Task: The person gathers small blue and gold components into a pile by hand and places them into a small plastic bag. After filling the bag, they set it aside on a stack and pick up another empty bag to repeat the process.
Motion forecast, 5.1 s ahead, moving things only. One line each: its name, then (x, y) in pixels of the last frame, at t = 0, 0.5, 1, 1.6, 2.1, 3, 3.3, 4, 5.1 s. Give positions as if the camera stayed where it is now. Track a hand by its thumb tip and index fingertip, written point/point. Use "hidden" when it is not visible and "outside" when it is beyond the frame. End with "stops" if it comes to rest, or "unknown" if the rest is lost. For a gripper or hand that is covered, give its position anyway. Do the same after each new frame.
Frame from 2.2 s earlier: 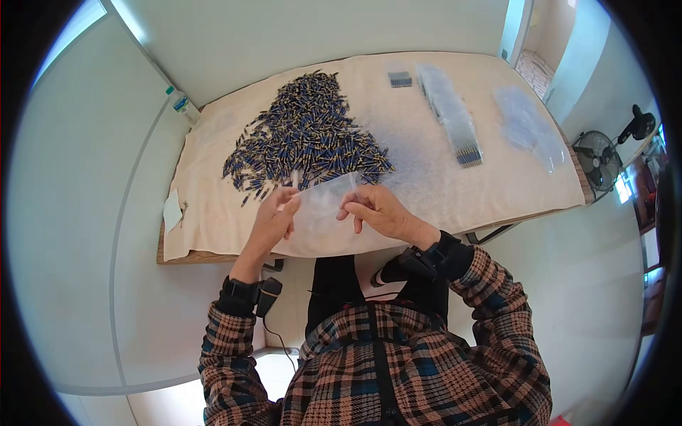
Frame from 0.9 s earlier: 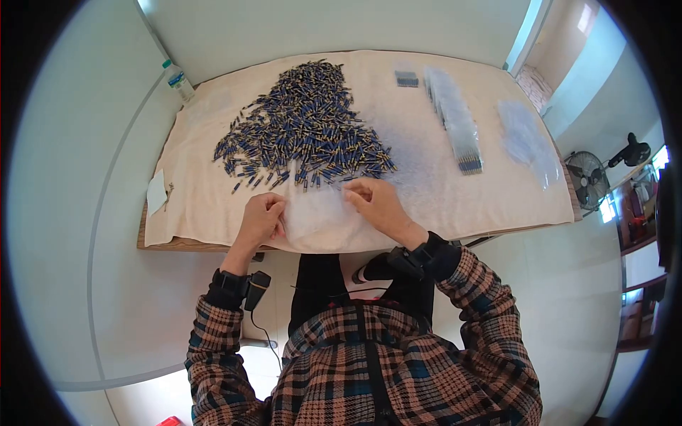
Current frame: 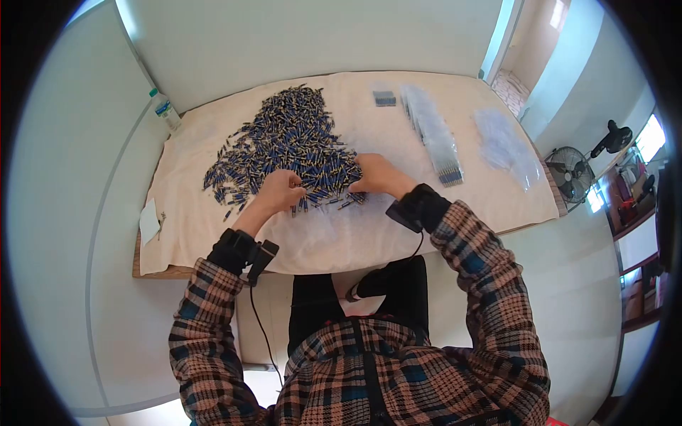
bunch of blue and gold components: hidden (307, 178) (336, 169) (340, 177) (334, 182) (336, 172) (331, 173) (338, 180) (340, 215)
left hand: (302, 193)/(295, 191) (313, 189)/(311, 180) (335, 177)/(336, 163) (328, 184)/(331, 177) (321, 190)/(321, 178) (332, 177)/(325, 175) (330, 170)/(326, 176) (335, 180)/(334, 183) (315, 222)/(328, 216)
right hand: (351, 186)/(354, 165) (311, 193)/(305, 171) (342, 172)/(337, 168) (355, 177)/(349, 168) (347, 184)/(346, 176) (346, 178)/(346, 173) (336, 172)/(332, 171) (343, 183)/(340, 183) (345, 210)/(348, 213)

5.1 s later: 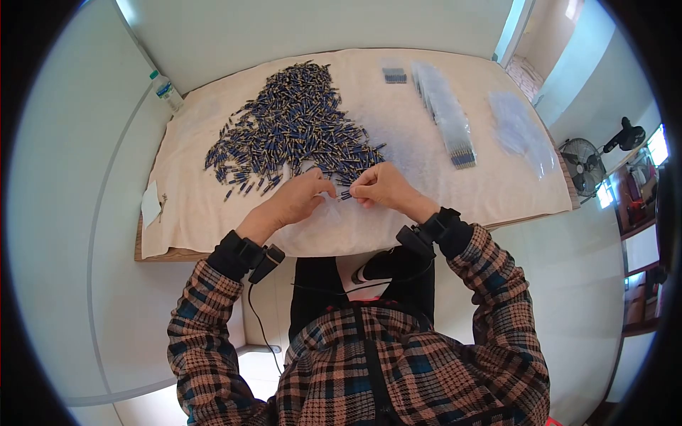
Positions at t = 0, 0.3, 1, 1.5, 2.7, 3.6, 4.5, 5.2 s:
bunch of blue and gold components: (345, 195) (348, 196) (338, 202) hidden (314, 210) stops
left hand: (319, 202)/(332, 196) (320, 203)/(331, 199) (322, 202)/(323, 200) (329, 203)/(326, 201) (301, 230)/(304, 223) (315, 183)/(309, 174) (346, 168)/(346, 157) (344, 152)/(343, 150)
right hand: (351, 190)/(353, 193) (353, 193)/(357, 197) (344, 199)/(349, 204) (333, 201)/(334, 200) (333, 208)/(327, 195) (367, 176)/(376, 158) (350, 167)/(344, 157) (350, 155)/(352, 152)

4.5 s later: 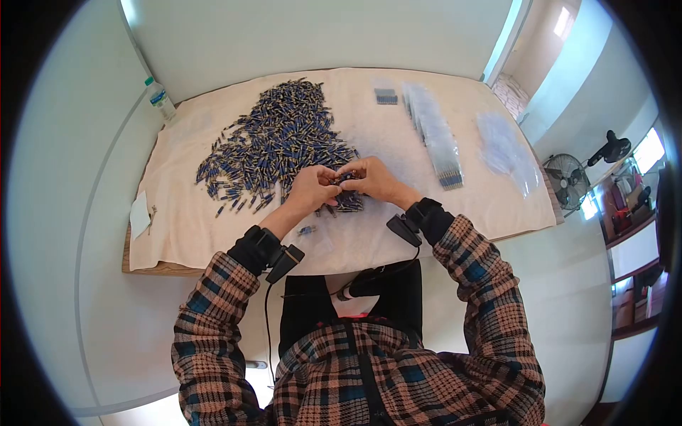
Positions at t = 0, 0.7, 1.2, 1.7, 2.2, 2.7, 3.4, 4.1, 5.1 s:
bunch of blue and gold components: (341, 179) (344, 168) (341, 175) (334, 179) (338, 206) (328, 229) (312, 237) hidden hidden
left hand: (338, 188)/(338, 178) (338, 173)/(336, 171) (337, 174)/(340, 169) (327, 180)/(328, 179) (316, 208)/(315, 205) (304, 234)/(297, 229) (297, 231)/(296, 227) (298, 231)/(294, 224) (336, 176)/(336, 161)
right hand: (342, 188)/(337, 177) (344, 176)/(345, 173) (342, 185)/(345, 182) (342, 184)/(342, 183) (347, 201)/(345, 203) (333, 224)/(334, 227) (325, 230)/(325, 226) (329, 224)/(333, 212) (338, 164)/(329, 151)

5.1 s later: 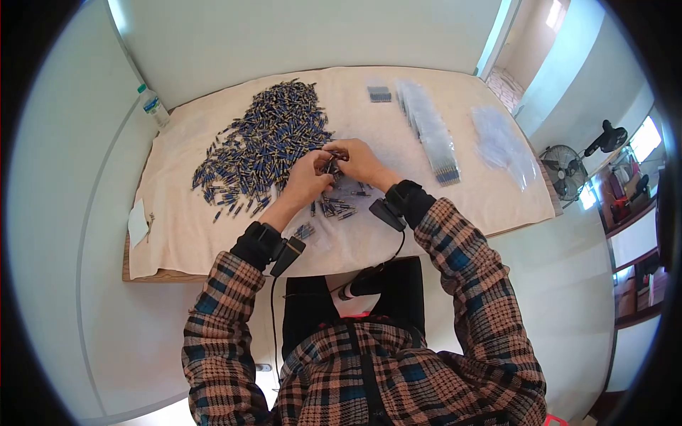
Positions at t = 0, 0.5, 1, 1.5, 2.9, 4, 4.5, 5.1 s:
bunch of blue and gold components: (331, 164) (331, 169) (349, 187) (345, 179) (341, 184) (316, 237) hidden hidden
left hand: (331, 177)/(332, 161) (330, 188)/(325, 172) (342, 194)/(339, 189) (337, 188)/(336, 186) (332, 182)/(332, 184) (313, 227)/(316, 227) (307, 229)/(312, 225) (286, 248)/(286, 229)
right hand: (334, 164)/(324, 152) (340, 174)/(332, 160) (354, 194)/(351, 187) (351, 182)/(352, 181) (350, 177)/(347, 178) (325, 234)/(328, 238) (327, 238)/(325, 232) (323, 236)/(322, 232)

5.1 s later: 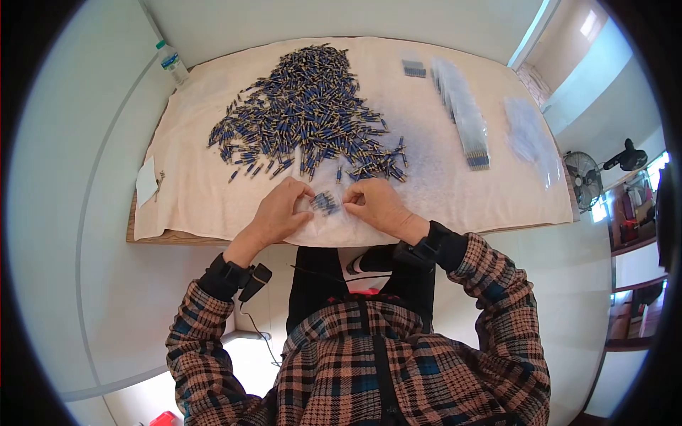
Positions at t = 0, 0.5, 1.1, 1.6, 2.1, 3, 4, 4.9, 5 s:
bunch of blue and gold components: hidden hidden (369, 170) (353, 156) (367, 139) (369, 146) (349, 148) (347, 202) (342, 205)
left hand: (307, 215)/(310, 195) (308, 216)/(309, 196) (318, 196)/(312, 184) (352, 176)/(341, 166) (362, 142)/(360, 145) (363, 145)/(366, 146) (353, 157)/(353, 161) (334, 197)/(340, 196) (335, 196)/(340, 195)
right hand: (348, 206)/(348, 201) (342, 204)/(346, 203) (374, 181)/(378, 164) (357, 162)/(355, 141) (374, 145)/(367, 131) (375, 146)/(378, 139) (357, 148)/(358, 148) (354, 197)/(352, 199) (348, 199)/(348, 202)

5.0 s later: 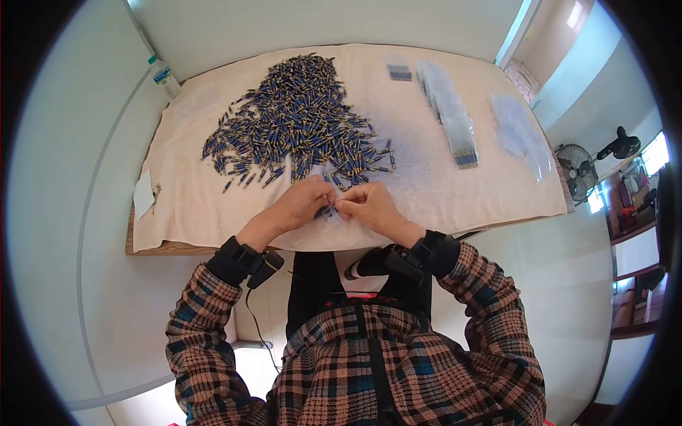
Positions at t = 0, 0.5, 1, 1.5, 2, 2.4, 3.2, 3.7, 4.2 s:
bunch of blue and gold components: hidden hidden hidden hidden (330, 169) (337, 149) (353, 154) (350, 151) (353, 143)
left hand: (326, 201)/(330, 200) (324, 203)/(329, 200) (306, 222)/(302, 213) (308, 209)/(303, 202) (330, 185)/(323, 177) (338, 157)/(341, 151) (345, 153)/(352, 150) (341, 150)/(344, 147) (346, 144)/(351, 146)
right hand: (338, 204)/(338, 206) (336, 213)/(335, 209) (333, 220)/(339, 212) (346, 199)/(352, 190) (332, 174)/(338, 162) (342, 156)/(338, 148) (359, 149)/(356, 149) (360, 153)/(357, 156) (359, 144)/(354, 147)

